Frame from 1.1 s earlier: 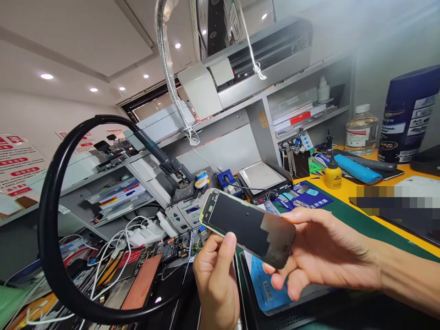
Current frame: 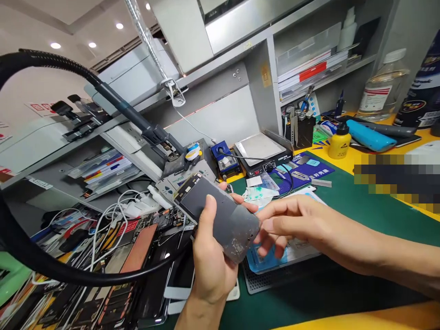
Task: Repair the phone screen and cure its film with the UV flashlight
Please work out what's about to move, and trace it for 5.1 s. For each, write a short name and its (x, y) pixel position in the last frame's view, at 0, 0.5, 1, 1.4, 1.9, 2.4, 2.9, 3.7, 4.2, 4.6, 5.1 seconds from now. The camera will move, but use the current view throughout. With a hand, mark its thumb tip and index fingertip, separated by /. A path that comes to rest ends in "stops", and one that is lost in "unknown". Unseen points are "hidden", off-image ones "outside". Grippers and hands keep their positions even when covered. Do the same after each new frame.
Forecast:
black phone screen panel: (219, 215) (221, 220) (231, 221) (231, 221) (232, 222) (233, 222) (230, 223) (227, 222) (228, 223) (225, 220) (264, 193)
left hand: (210, 197)/(220, 186) (206, 195)/(224, 190) (230, 201)/(234, 193) (231, 203)/(236, 195) (233, 204)/(237, 197) (232, 204)/(237, 197) (229, 203)/(235, 196) (222, 202)/(234, 194) (223, 202)/(233, 190) (220, 199)/(234, 192) (214, 202)/(263, 254)
right hand: (257, 227)/(259, 243) (255, 233)/(260, 255) (259, 234)/(260, 254) (257, 231)/(257, 256) (259, 233)/(259, 251) (263, 235)/(262, 253) (262, 236)/(263, 254) (259, 246)/(270, 266) (260, 244)/(271, 263) (266, 238)/(258, 222) (278, 178)/(287, 180)

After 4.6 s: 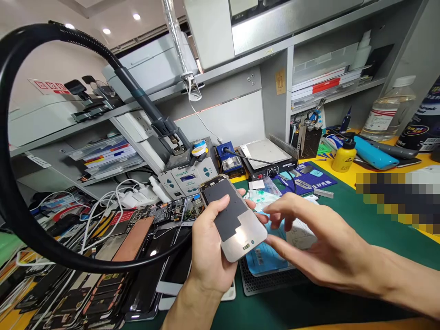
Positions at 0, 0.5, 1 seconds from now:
black phone screen panel: (232, 217) (276, 194) (283, 225)
left hand: (229, 196)/(242, 191) (227, 196)/(276, 251) (258, 211)/(275, 210)
right hand: (272, 239)/(266, 222) (292, 180)/(299, 184) (292, 178)/(299, 189)

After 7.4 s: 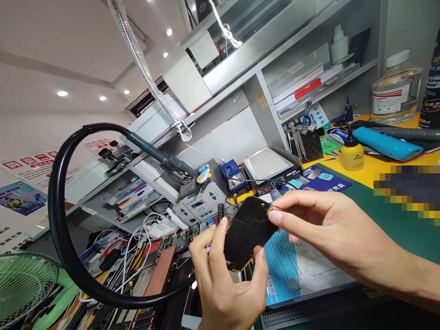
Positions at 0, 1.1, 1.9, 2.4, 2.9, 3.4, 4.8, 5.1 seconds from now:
black phone screen panel: (249, 232) (257, 244) (253, 236) (246, 241) (253, 254) (254, 256) (249, 261) (245, 262)
left hand: (247, 245)/(223, 222) (263, 255)/(232, 222) (261, 252)/(235, 217) (259, 249)/(259, 226) (259, 251)/(252, 229) (264, 252)/(250, 233) (245, 270)/(248, 224) unknown
right hand: (267, 224)/(269, 221) (273, 221)/(284, 227) (269, 226)/(272, 229) (265, 225)/(265, 243) (260, 228)/(263, 240) (260, 234)/(259, 239) (274, 212)/(267, 229) (270, 217)/(268, 233)

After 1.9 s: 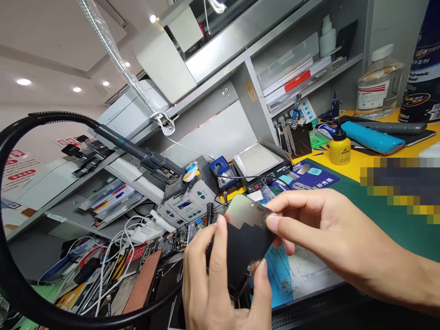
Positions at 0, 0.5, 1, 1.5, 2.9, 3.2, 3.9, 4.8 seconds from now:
black phone screen panel: (242, 241) (234, 248) (241, 263) (243, 265) (236, 274) (232, 275) (224, 277) (217, 247)
left hand: (251, 256)/(222, 221) (249, 254)/(248, 230) (249, 256)/(240, 233) (254, 257)/(238, 238) (231, 287)/(235, 228) unknown
right hand: (259, 230)/(263, 233) (255, 229)/(255, 249) (249, 233)/(252, 245) (249, 240)/(249, 244) (265, 214)/(257, 232) (261, 221)/(258, 237) (258, 253)/(249, 240) (255, 268)/(247, 255)

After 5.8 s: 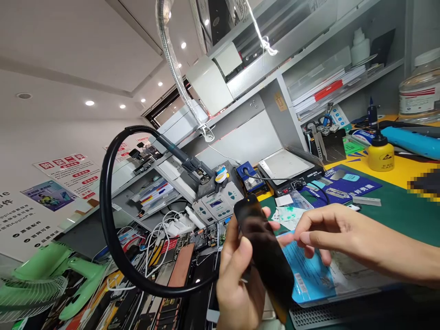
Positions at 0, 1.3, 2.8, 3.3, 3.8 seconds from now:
black phone screen panel: (264, 252) (269, 281) (305, 278) (302, 278) (288, 250)
clear plastic film: hidden (292, 219) (299, 205) (292, 208) (302, 207)
left hand: (246, 236)/(253, 212) (235, 254)/(288, 239) (283, 237)/(345, 264) (278, 233)/(332, 246) (276, 230)/(283, 221)
right hand: (295, 236)/(304, 251) (289, 228)/(309, 246) (299, 189)/(302, 224) (294, 198)/(307, 225) (299, 191)/(304, 197)

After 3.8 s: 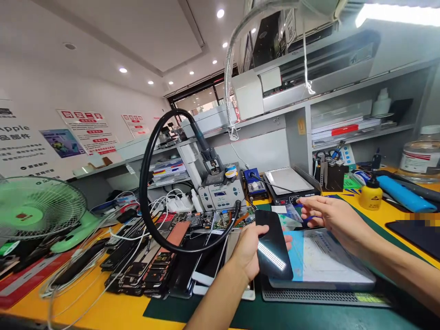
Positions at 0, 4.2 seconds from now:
right hand: (296, 200)/(298, 207) (257, 237)/(240, 208)

